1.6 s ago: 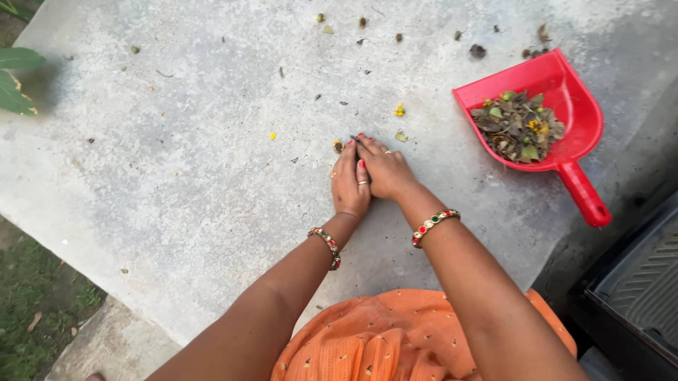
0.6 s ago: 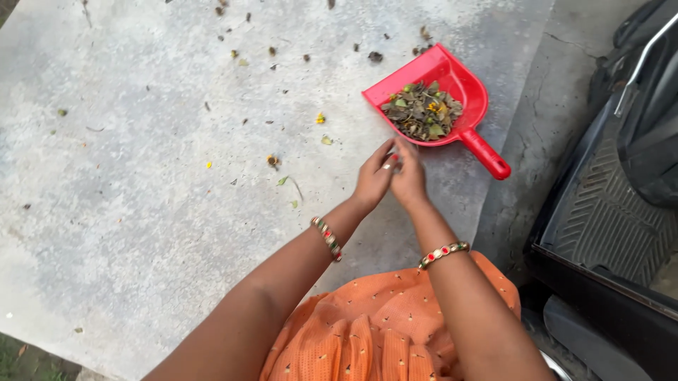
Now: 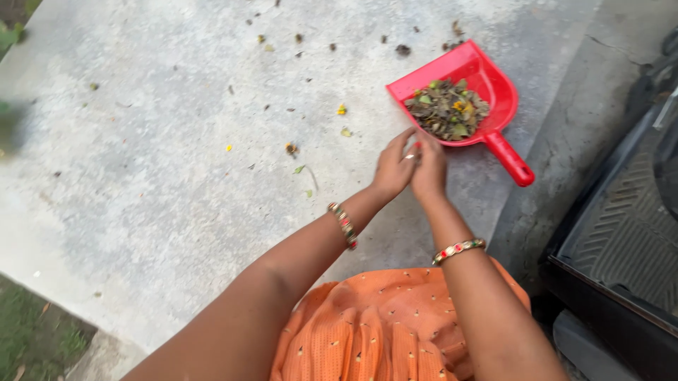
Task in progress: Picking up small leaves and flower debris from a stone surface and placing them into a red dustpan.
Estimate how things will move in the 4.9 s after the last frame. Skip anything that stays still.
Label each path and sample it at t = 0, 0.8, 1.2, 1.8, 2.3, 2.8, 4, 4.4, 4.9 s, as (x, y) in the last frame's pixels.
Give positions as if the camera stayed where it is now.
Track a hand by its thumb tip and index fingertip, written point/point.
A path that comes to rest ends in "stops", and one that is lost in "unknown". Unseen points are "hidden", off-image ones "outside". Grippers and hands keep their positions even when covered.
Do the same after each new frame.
red dustpan: (458, 97) (458, 97) (458, 97) (458, 97) (458, 97) (458, 97) (457, 93) (446, 103) (501, 34)
pile of dry leaves and flowers: (447, 110) (447, 110) (447, 110) (447, 110) (447, 110) (447, 110) (448, 106) (438, 116) (487, 47)
thin curved twig: (312, 178) (312, 178) (312, 178) (312, 178) (326, 199) (405, 173) hidden hidden hidden
left hand: (415, 147)/(411, 129) (308, 192)/(303, 171) (309, 195)/(302, 172) (315, 189)/(312, 169) (323, 200)/(323, 183) (389, 174)/(393, 165) (444, 120)/(432, 116) (412, 133)/(398, 133) (469, 52)/(455, 53)
right hand: (413, 150)/(420, 131) (314, 198)/(308, 174) (326, 198)/(322, 173) (352, 207)/(356, 174) (344, 211)/(342, 208) (405, 169)/(407, 169) (470, 134)/(475, 107) (481, 125)/(480, 109) (527, 75)/(528, 58)

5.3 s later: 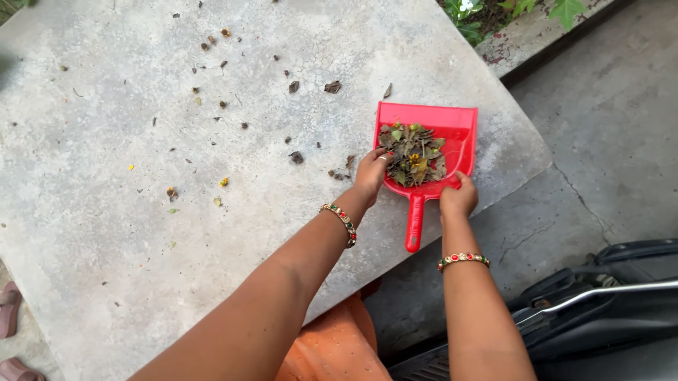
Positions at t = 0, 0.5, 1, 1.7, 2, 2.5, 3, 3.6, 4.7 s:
dark dried flower clump: (296, 158) (296, 158) (296, 158) (296, 158) (295, 155) (309, 161) hidden hidden hidden
small dark dried bud cluster: (336, 175) (336, 175) (336, 175) (336, 175) (336, 175) (336, 175) (336, 175) (336, 175) (319, 178)
left hand: (390, 154)/(386, 149) (399, 190)/(389, 180) (357, 179)/(353, 177) (292, 172)/(299, 160) (282, 174)/(289, 155) (301, 172)/(311, 155) (388, 165)/(399, 156) (324, 171)/(332, 164) (323, 173)/(334, 171)
right hand: (449, 188)/(458, 172) (398, 214)/(413, 187) (360, 210)/(367, 182) (292, 190)/(292, 165) (288, 188)/(284, 165) (297, 190)/(311, 163) (380, 168)/(405, 152) (303, 213)/(314, 182) (298, 207)/(315, 177)

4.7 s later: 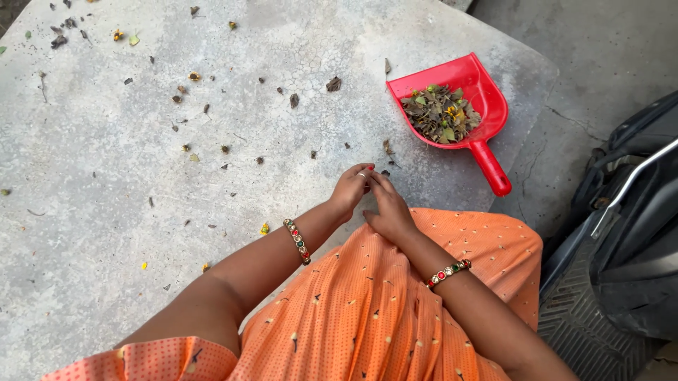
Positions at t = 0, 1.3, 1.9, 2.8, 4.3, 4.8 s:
left hand: (368, 171)/(374, 166) (404, 147)/(404, 138) (379, 178)/(378, 166) (419, 145)/(418, 135) (391, 168)/(389, 162) (387, 171)/(384, 164)
right hand: (366, 213)/(370, 174) (400, 177)/(408, 158) (385, 211)/(381, 176) (411, 163)/(421, 139) (384, 200)/(391, 164) (390, 210)/(392, 176)

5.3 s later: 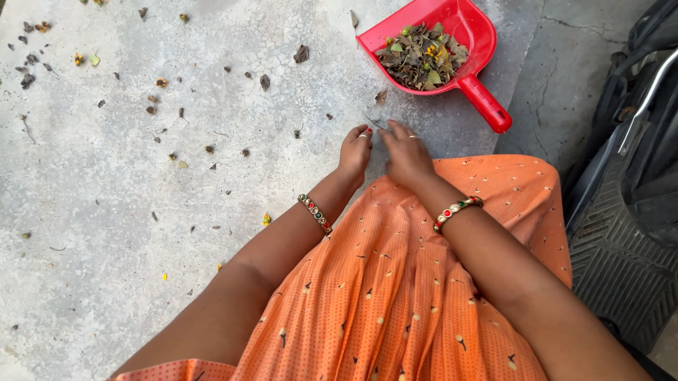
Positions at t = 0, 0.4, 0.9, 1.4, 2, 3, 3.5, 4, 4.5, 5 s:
brown dried leaf scrap: (380, 96) (380, 96) hidden hidden hidden (386, 117) (409, 112) (447, 58) hidden hidden
left hand: (371, 131)/(370, 127) (370, 133)/(370, 127) (385, 107)/(389, 101) (424, 41)/(416, 34) (364, 117)/(356, 103) (382, 120)/(387, 112) (392, 106)/(401, 95) (443, 61)/(437, 49) (366, 109)/(356, 95) (297, 147)/(291, 135)
right hand: (393, 161)/(383, 129) (388, 170)/(378, 131) (383, 126)/(381, 97) (414, 60)/(426, 28) (373, 128)/(360, 90) (387, 118)/(386, 115) (406, 117)/(404, 100) (452, 55)/(450, 39) (384, 106)/(384, 68) (323, 163)/(300, 139)

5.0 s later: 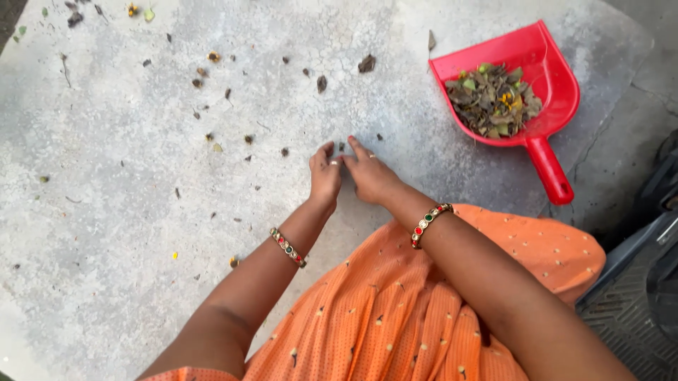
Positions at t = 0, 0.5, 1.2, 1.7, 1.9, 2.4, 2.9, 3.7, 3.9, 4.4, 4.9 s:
left hand: (336, 159)/(332, 144) (338, 149)/(337, 141) (400, 168)/(405, 156) (514, 119)/(507, 100) (478, 132)/(467, 107) (385, 153)/(375, 131) (383, 147)/(372, 125) (507, 127)/(493, 105) (519, 134)/(511, 112) (399, 196)/(384, 176) (358, 218)/(342, 201)
right hand: (361, 185)/(343, 154) (365, 176)/(347, 150) (387, 205)/(400, 165) (481, 129)/(492, 115) (469, 138)/(491, 106) (392, 179)/(382, 139) (399, 178)/(386, 147) (508, 116)/(497, 112) (494, 123)/(477, 119) (390, 221)/(388, 183) (381, 256)/(364, 214)

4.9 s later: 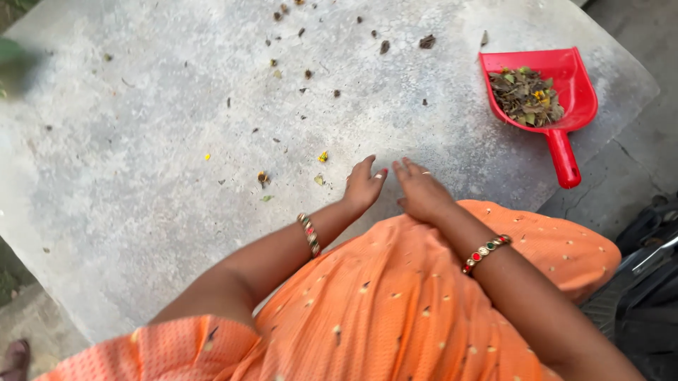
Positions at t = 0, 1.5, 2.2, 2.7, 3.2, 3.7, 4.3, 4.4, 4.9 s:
left hand: (384, 172)/(371, 157) (344, 110)/(343, 98) (436, 123)/(436, 116) (517, 125)/(514, 113) (486, 127)/(485, 111) (420, 124)/(420, 97) (432, 127)/(427, 103) (450, 128)/(443, 106) (513, 122)/(516, 97)
right hand: (400, 204)/(395, 161) (353, 143)/(352, 105) (416, 141)/(432, 115) (515, 121)/(512, 115) (496, 111)/(494, 106) (417, 135)/(416, 103) (429, 144)/(437, 115) (445, 133)/(452, 111) (518, 112)/(527, 100)

